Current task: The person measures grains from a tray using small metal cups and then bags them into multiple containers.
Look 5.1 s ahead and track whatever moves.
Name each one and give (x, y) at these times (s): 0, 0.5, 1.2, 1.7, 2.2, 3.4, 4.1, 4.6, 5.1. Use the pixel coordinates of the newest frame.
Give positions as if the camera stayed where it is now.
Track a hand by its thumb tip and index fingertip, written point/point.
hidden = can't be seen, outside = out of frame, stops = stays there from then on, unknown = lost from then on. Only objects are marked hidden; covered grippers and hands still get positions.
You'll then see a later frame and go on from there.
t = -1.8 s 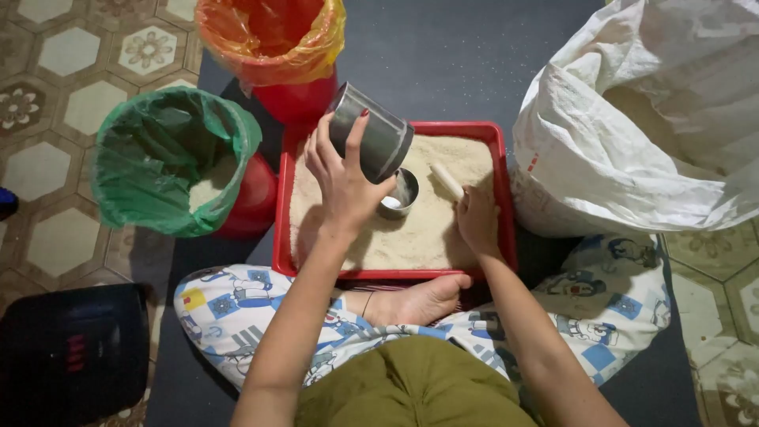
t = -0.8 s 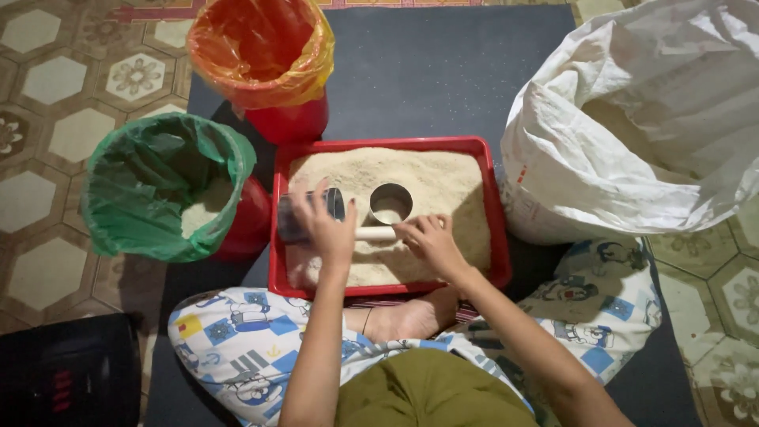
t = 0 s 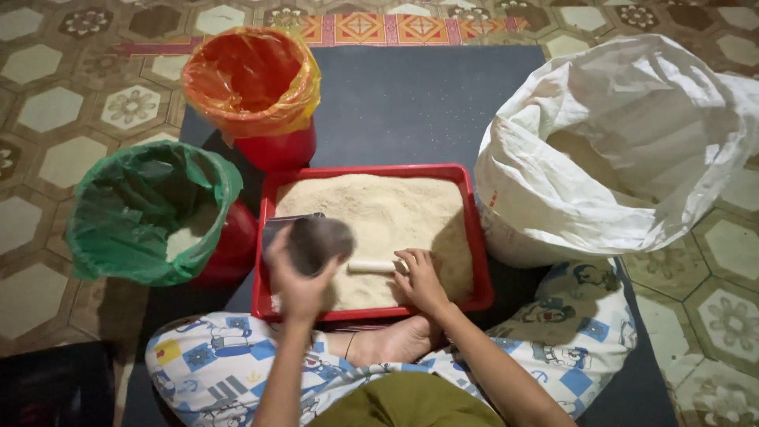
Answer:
large dark metal cup: (282, 234) (282, 234) (282, 234) (282, 234) (282, 234) (301, 233) (339, 226) (325, 239) (318, 235)
small steel cup: (318, 244) (82, 314) (139, 247) (77, 230) (284, 235) (417, 237) (391, 226) (396, 230) (374, 222)
left hand: (342, 259)/(290, 226) (122, 305)/(21, 313) (167, 270)/(114, 218) (133, 247)/(105, 192) (291, 262)/(292, 192) (328, 236)/(281, 205) (364, 228)/(312, 198) (314, 244)/(281, 243) (307, 241)/(277, 242)
right hand: (395, 275)/(394, 253) (397, 276)/(396, 257) (396, 275)/(395, 258) (397, 276)/(396, 258) (382, 280)/(385, 259) (415, 259)/(414, 258) (401, 233)/(397, 235) (394, 248)/(396, 251) (371, 238)/(375, 239)

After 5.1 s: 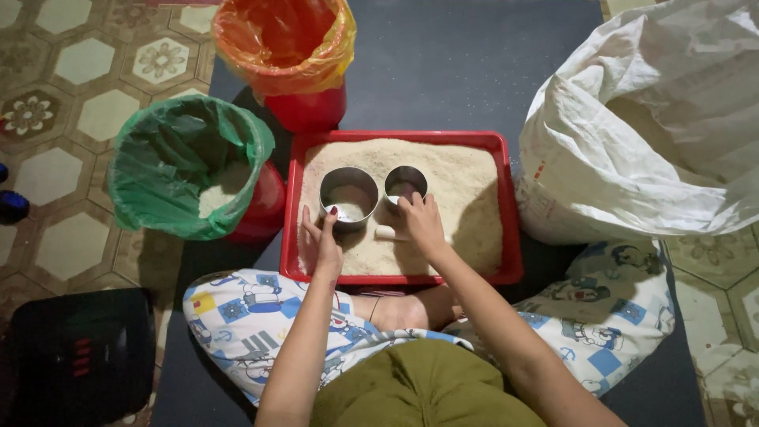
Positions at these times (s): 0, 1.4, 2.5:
large dark metal cup: (349, 199) (364, 156) (333, 207)
white plastic pipe: (397, 234) (397, 234) (431, 241)
left hand: (335, 206)/(305, 205) (386, 193)/(377, 157) (420, 218)/(405, 182)
right hand: (400, 206)/(404, 208) (407, 245)/(412, 233) (455, 249)/(449, 224)

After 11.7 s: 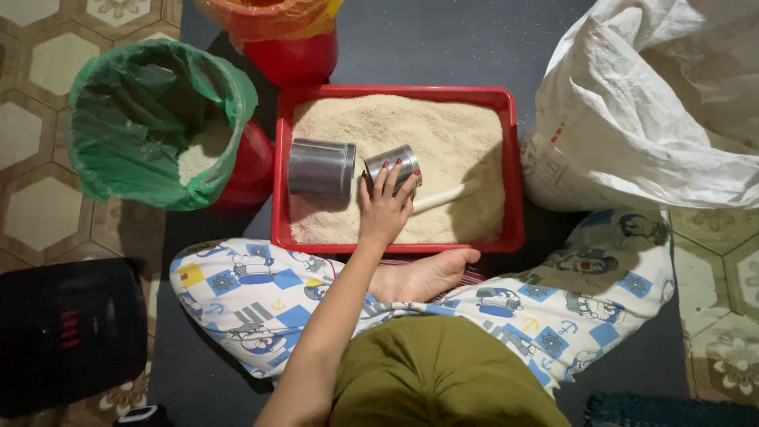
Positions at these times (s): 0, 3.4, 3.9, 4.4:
left hand: (410, 197)/(418, 174) (412, 192)/(420, 169) (412, 189)/(412, 159) (355, 179)/(298, 149)

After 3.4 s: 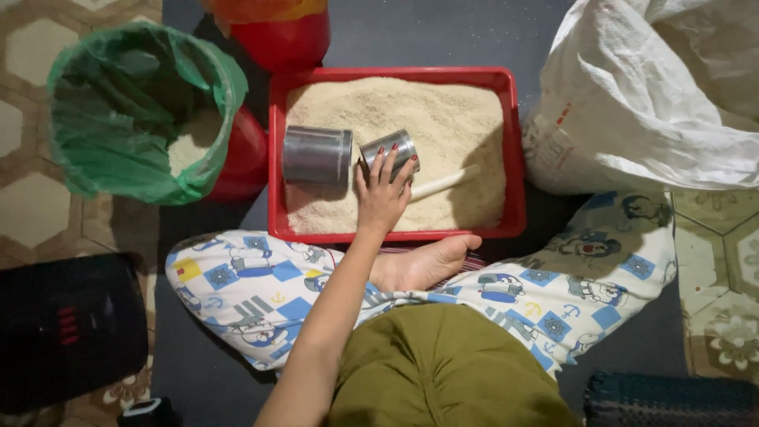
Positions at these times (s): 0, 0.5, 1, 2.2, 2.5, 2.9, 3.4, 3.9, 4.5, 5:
large dark metal cup: (317, 155) (317, 155) (308, 154) (369, 140) (338, 144) (365, 137) (328, 137) (378, 109) (322, 139) (324, 151)
small steel cup: (389, 155) (389, 155) (389, 155) (430, 144) (439, 130) (428, 145) (409, 148) (401, 149) stops
white plastic pipe: (436, 185) (436, 185) (436, 185) (436, 185) (436, 185) (436, 185) (436, 185) (436, 185) (425, 189) (410, 179)
left hand: (407, 183)/(415, 159) (407, 179)/(407, 148) (348, 171)/(288, 141) (392, 156)/(337, 124) (361, 152)/(297, 140) (392, 154)/(337, 115) (339, 149)/(274, 150) (404, 152)/(379, 105) (362, 156)/(304, 128) (363, 165)/(321, 139)

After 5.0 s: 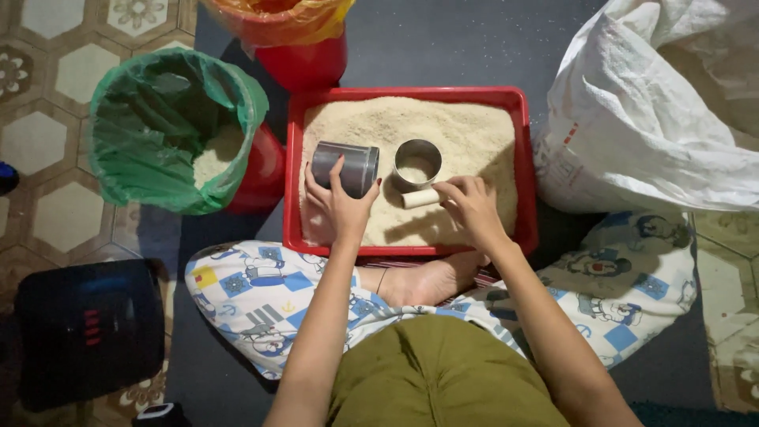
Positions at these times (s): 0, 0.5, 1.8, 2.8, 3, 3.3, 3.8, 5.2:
large dark metal cup: (345, 168) (344, 169) (349, 168) (349, 168) (349, 168) (349, 168) (349, 168) (391, 157)
small steel cup: (416, 166) (416, 166) (287, 231) (138, 193) (157, 183) (78, 164) (321, 185) (450, 164)
white plastic pipe: (428, 197) (412, 142) (434, 208) stops
left hand: (382, 183)/(343, 158) (377, 186)/(342, 160) (320, 232)/(246, 215) (169, 212)/(123, 139) (172, 206)/(152, 139) (143, 162)/(131, 126) (341, 219)/(357, 149) (413, 176)/(361, 136)
right hand: (443, 205)/(435, 187) (427, 152)/(420, 140) (430, 223)/(427, 206) (437, 224)/(433, 209) (437, 224)/(433, 210) (437, 224)/(432, 211) (413, 228)/(416, 203) (461, 167)/(464, 167)

